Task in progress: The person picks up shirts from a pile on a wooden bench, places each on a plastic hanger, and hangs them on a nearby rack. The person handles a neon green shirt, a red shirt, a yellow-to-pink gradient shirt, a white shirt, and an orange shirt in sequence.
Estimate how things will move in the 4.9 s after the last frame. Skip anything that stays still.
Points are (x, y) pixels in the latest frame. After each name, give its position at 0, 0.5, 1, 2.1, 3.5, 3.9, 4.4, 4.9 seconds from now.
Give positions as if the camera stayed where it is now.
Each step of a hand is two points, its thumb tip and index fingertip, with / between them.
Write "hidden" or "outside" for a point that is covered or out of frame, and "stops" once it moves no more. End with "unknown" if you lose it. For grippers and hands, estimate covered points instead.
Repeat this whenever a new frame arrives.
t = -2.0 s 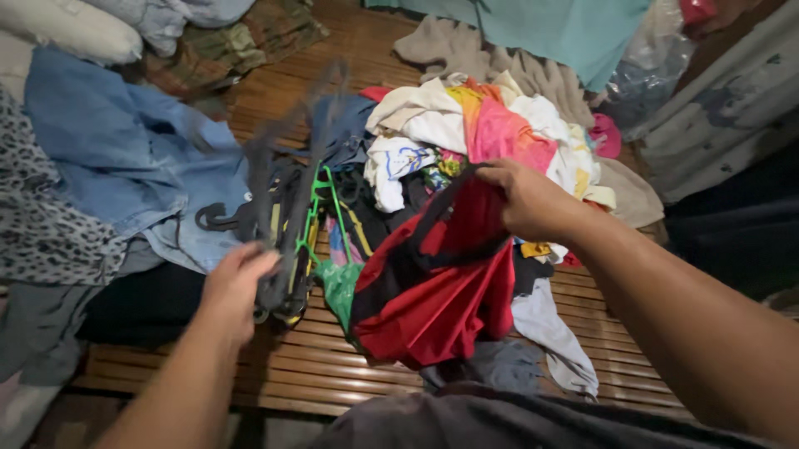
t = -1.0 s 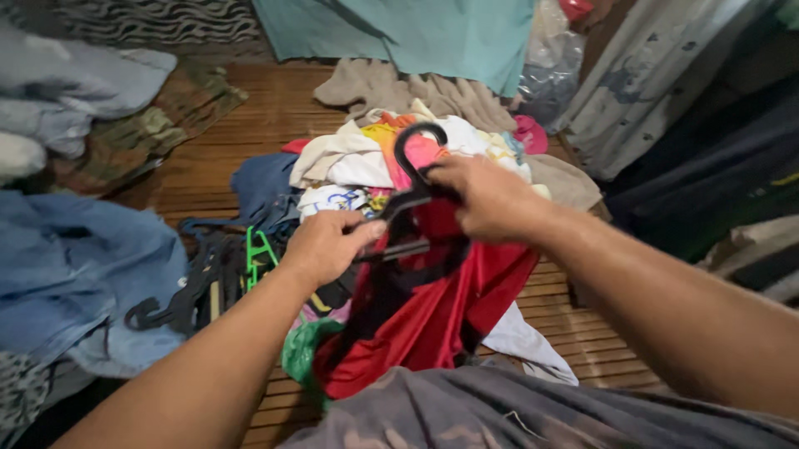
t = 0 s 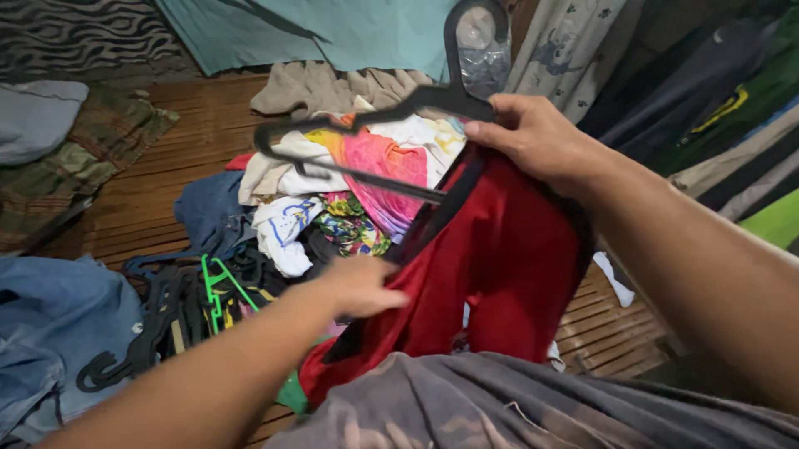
red shirt with black collar: (481, 274) (427, 271) (417, 258) (410, 245) (572, 243) (694, 255) (753, 274) (798, 237)
black plastic hanger: (443, 110) (491, 156) (472, 133) (457, 106) (749, 76) outside outside outside
left hand: (401, 297)/(396, 268) (348, 228)/(337, 217) (396, 161)/(382, 135) (344, 171)/(331, 158) (591, 160)/(569, 167) (732, 172)/(708, 175) outside outside
right hand: (468, 136)/(466, 136) (516, 167)/(510, 170) (490, 156)/(483, 153) (517, 150)/(519, 144) outside outside outside outside

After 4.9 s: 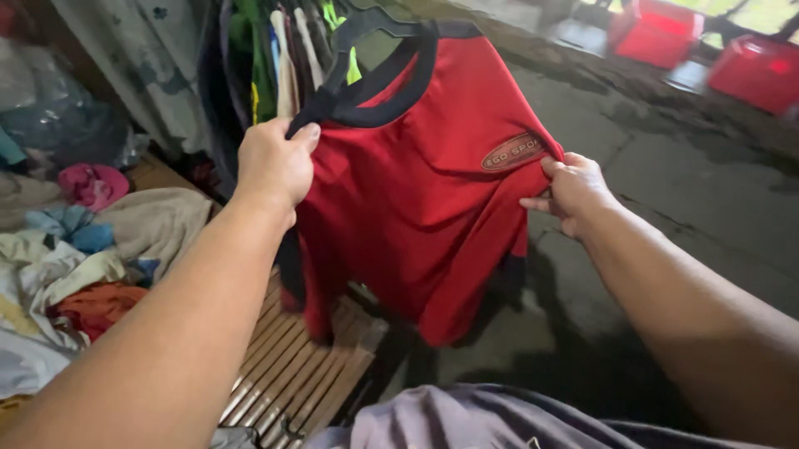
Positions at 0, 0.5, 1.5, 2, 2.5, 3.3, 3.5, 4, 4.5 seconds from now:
red shirt with black collar: (412, 187) (411, 192) (339, 179) (351, 158) (324, 220) stops
black plastic hanger: (368, 25) (406, 15) (333, 5) (353, 7) (332, 25) hidden hidden hidden hidden
left hand: (318, 133)/(311, 141) (361, 95)/(347, 105) (275, 60)/(287, 61) (321, 127)/(300, 121) (312, 280)/(305, 278) outside outside outside outside
right hand: (543, 164)/(534, 164) (519, 143)/(510, 140) (466, 141)/(453, 140) (437, 147)/(423, 145) (366, 214)/(351, 213) outside outside outside outside

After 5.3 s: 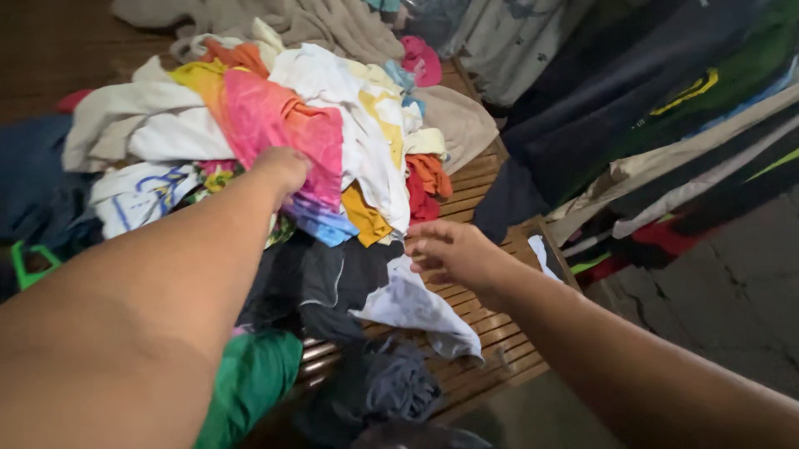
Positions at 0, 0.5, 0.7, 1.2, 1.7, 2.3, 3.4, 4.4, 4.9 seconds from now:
yellow-to-pink gradient shirt: (281, 131) (280, 143) (253, 151) (317, 249) (345, 346) (355, 304) (370, 339) (370, 354) (338, 370)
left hand: (310, 165)/(311, 169) (301, 146)/(303, 151) (319, 191)/(328, 188) (402, 357)/(414, 350) (347, 330)/(364, 312) (387, 409)/(412, 369) (535, 434)/(514, 408) outside/(331, 398) outside
right hand: (418, 243)/(407, 236) (427, 239)/(416, 233) (423, 232)/(410, 233) (403, 325)/(372, 305) (441, 446)/(416, 431) (464, 351)/(442, 346) outside/(511, 405) (490, 381)/(491, 351) (482, 367)/(445, 352)

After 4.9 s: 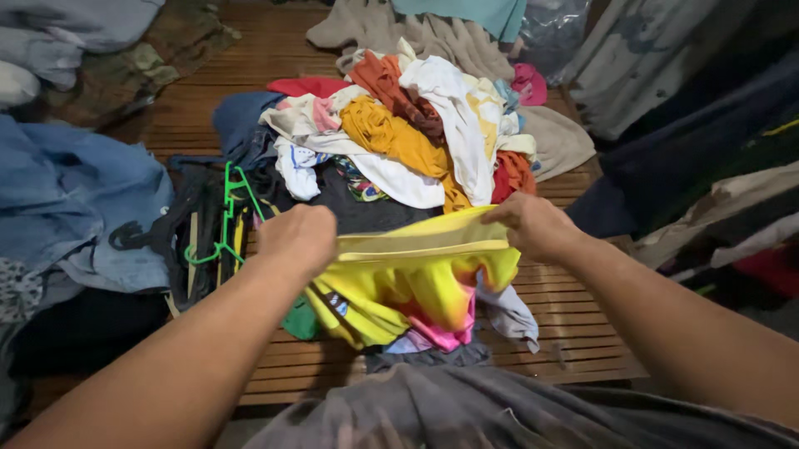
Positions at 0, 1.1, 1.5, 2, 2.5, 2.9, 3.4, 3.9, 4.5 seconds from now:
yellow-to-pink gradient shirt: (406, 281) (308, 232) (294, 214) (307, 218) (317, 230) (372, 260) (403, 265) (462, 251) (479, 238)
black plastic hanger: hidden hidden hidden (159, 214) (179, 164) (266, 134) (394, 179) (440, 122) (500, 104)
left hand: (323, 238)/(325, 230) (210, 281)/(206, 295) (198, 277)/(184, 286) (149, 271)/(141, 270) (186, 227)/(185, 217) (220, 188)/(236, 187) (337, 198)/(344, 203) (349, 147)/(344, 129) (355, 259)/(351, 241)
right hand: (512, 232)/(485, 216) (350, 177)/(324, 157) (336, 169)/(312, 148) (353, 170)/(330, 143) (379, 167)/(353, 132) (459, 181)/(429, 151) (450, 180)/(421, 139) (471, 135)/(477, 136) (527, 123)/(525, 129)

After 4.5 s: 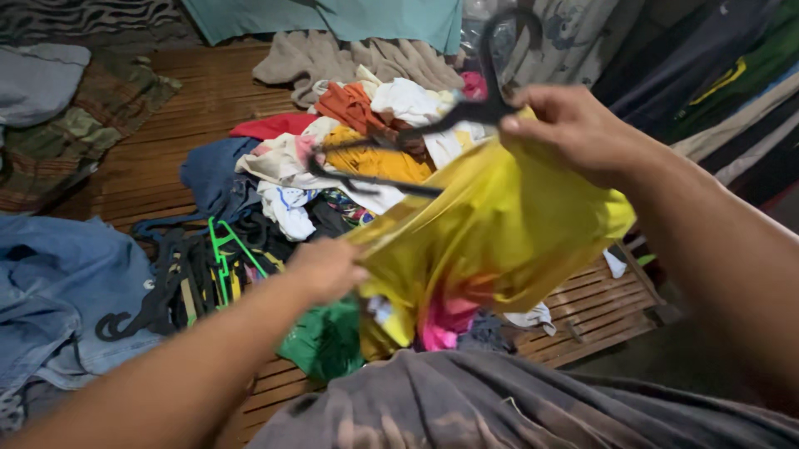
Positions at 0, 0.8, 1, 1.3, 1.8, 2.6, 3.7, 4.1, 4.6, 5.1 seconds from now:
yellow-to-pink gradient shirt: (481, 237) (456, 238) (443, 245) (427, 239) (447, 219) (418, 215) (600, 265) (685, 281) (718, 278) (754, 263)
black plastic hanger: (481, 118) (485, 125) (486, 130) (481, 108) (532, 78) (340, 54) outside outside outside outside
left hand: (369, 277)/(361, 263) (386, 161)/(397, 128) (393, 161)/(382, 144) (381, 143)/(375, 133) (397, 130)/(391, 117) (315, 142)/(319, 136) (734, 205)/(719, 206) outside outside outside
right hand: (506, 130)/(505, 136) (508, 136)/(503, 136) (515, 148)/(505, 131) (530, 154)/(526, 163) (577, 150)/(618, 110) (561, 250)/(559, 250) outside outside outside outside

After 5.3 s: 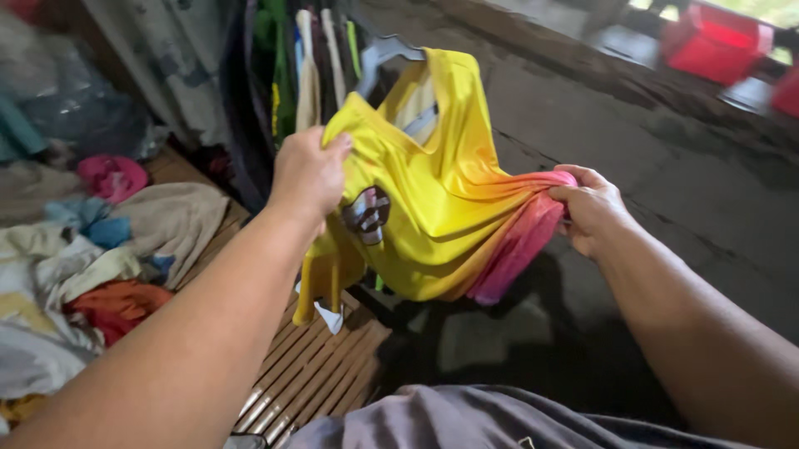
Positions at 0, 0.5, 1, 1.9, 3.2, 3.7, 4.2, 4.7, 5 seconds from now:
yellow-to-pink gradient shirt: (418, 200) (404, 188) (388, 156) (376, 153) stops
black plastic hanger: (385, 50) (395, 21) outside hidden hidden hidden hidden hidden hidden
left hand: (350, 139)/(344, 152) (370, 101)/(357, 111) (368, 46)/(355, 56) (389, 196)/(383, 180) outside outside outside outside outside
right hand: (550, 192)/(555, 171) (508, 165)/(508, 143) (480, 146)/(477, 129) (430, 172)/(420, 153) (114, 425)/(93, 384) outside outside outside outside

